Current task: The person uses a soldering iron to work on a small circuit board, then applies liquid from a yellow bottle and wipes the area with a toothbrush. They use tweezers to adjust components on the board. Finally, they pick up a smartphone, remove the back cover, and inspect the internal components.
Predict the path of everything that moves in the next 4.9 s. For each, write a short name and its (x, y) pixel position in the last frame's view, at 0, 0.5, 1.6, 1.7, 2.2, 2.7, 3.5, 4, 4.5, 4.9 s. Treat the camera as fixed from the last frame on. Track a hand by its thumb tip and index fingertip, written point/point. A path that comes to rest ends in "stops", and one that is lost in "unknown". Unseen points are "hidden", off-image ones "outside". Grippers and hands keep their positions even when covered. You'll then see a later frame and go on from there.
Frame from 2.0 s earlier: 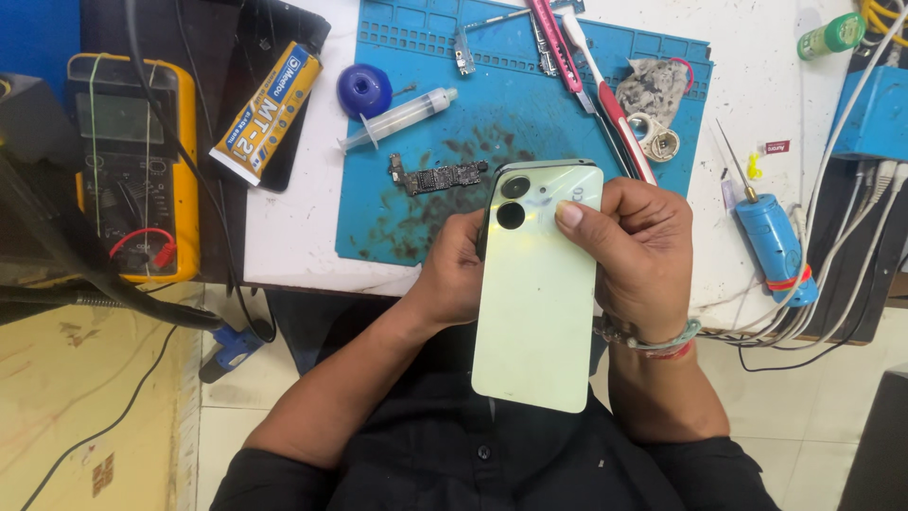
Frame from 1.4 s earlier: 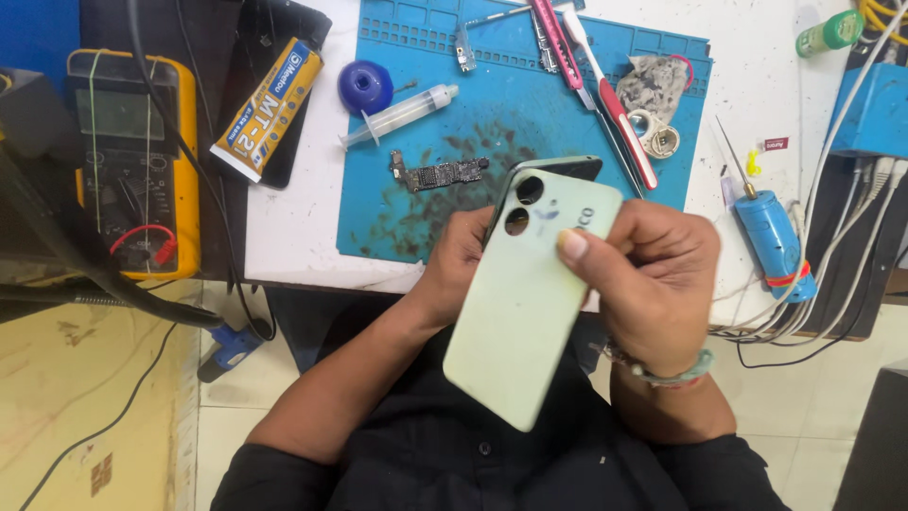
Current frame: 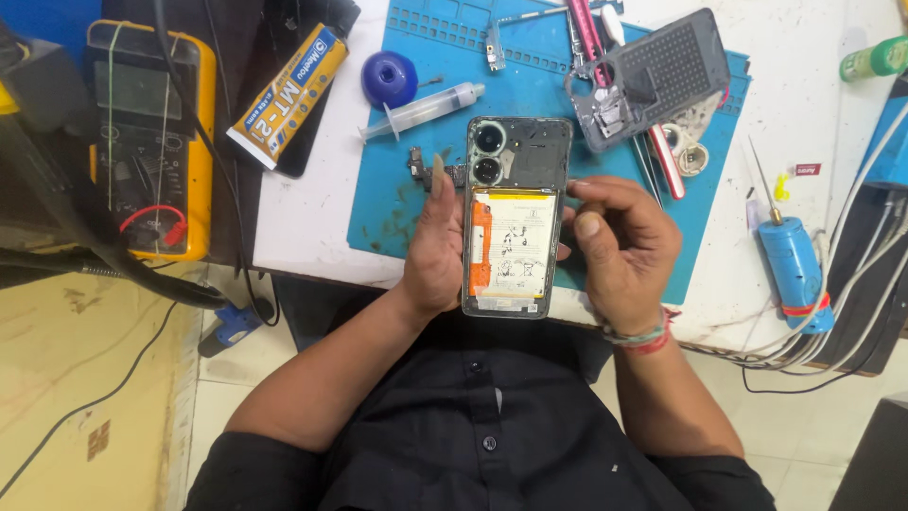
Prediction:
left hand: (433, 177)/(530, 188) (431, 181)/(523, 190) (433, 184)/(524, 190) (433, 183)/(522, 187) (433, 182)/(525, 192) (451, 183)/(519, 173) (501, 209)/(543, 203) (508, 210)/(545, 199) (455, 182)/(517, 161) (469, 183)/(526, 181)
right hand: (581, 214)/(581, 189) (544, 223)/(556, 205) (545, 221)/(557, 209) (545, 219)/(558, 207) (546, 217)/(554, 206) (546, 219)/(554, 208) (547, 220)/(552, 208) (550, 216)/(556, 200) (583, 230)/(571, 195) (596, 227)/(573, 199)

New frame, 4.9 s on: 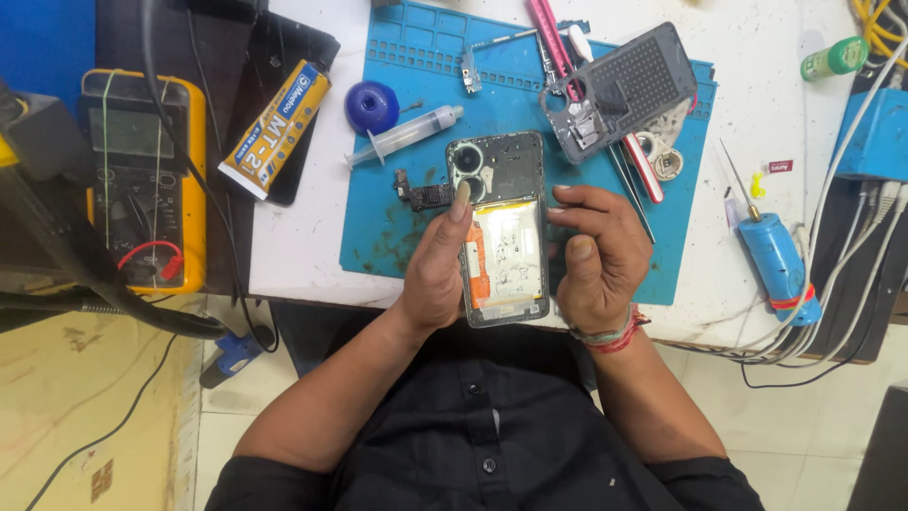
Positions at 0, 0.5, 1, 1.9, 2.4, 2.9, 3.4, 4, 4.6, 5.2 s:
left hand: (458, 203)/(512, 198) (477, 207)/(524, 200) (472, 209)/(521, 204) (426, 194)/(509, 174) (423, 191)/(513, 170) (477, 207)/(526, 198) (469, 202)/(522, 199) (421, 191)/(504, 169) stops
right hand: (577, 237)/(556, 212) (580, 234)/(558, 212) (578, 232)/(559, 214) (561, 249)/(582, 208) (594, 242)/(571, 202) (594, 240)/(563, 218) (590, 239)/(560, 223) stops

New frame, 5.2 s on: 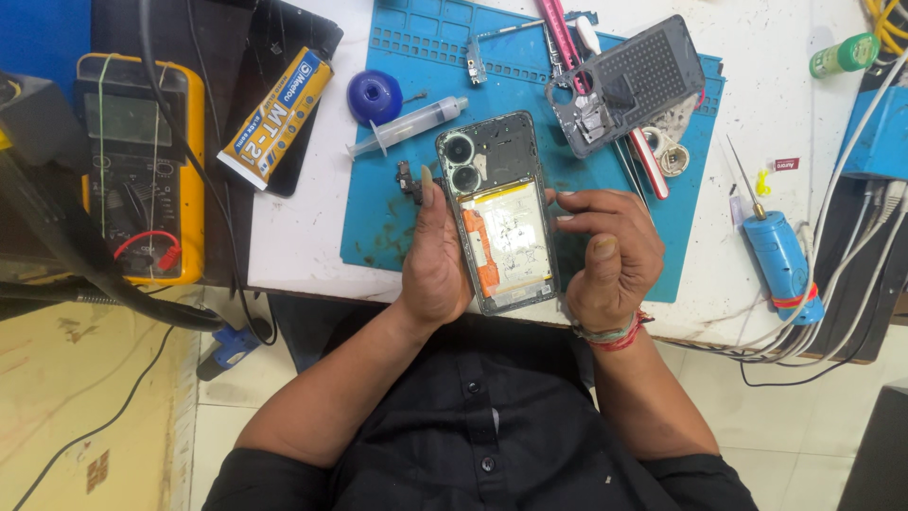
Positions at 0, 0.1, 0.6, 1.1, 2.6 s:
left hand: (425, 185)/(502, 164) (425, 185)/(502, 163) (485, 203)/(526, 183) (484, 202)/(524, 183) (489, 226)/(525, 173)

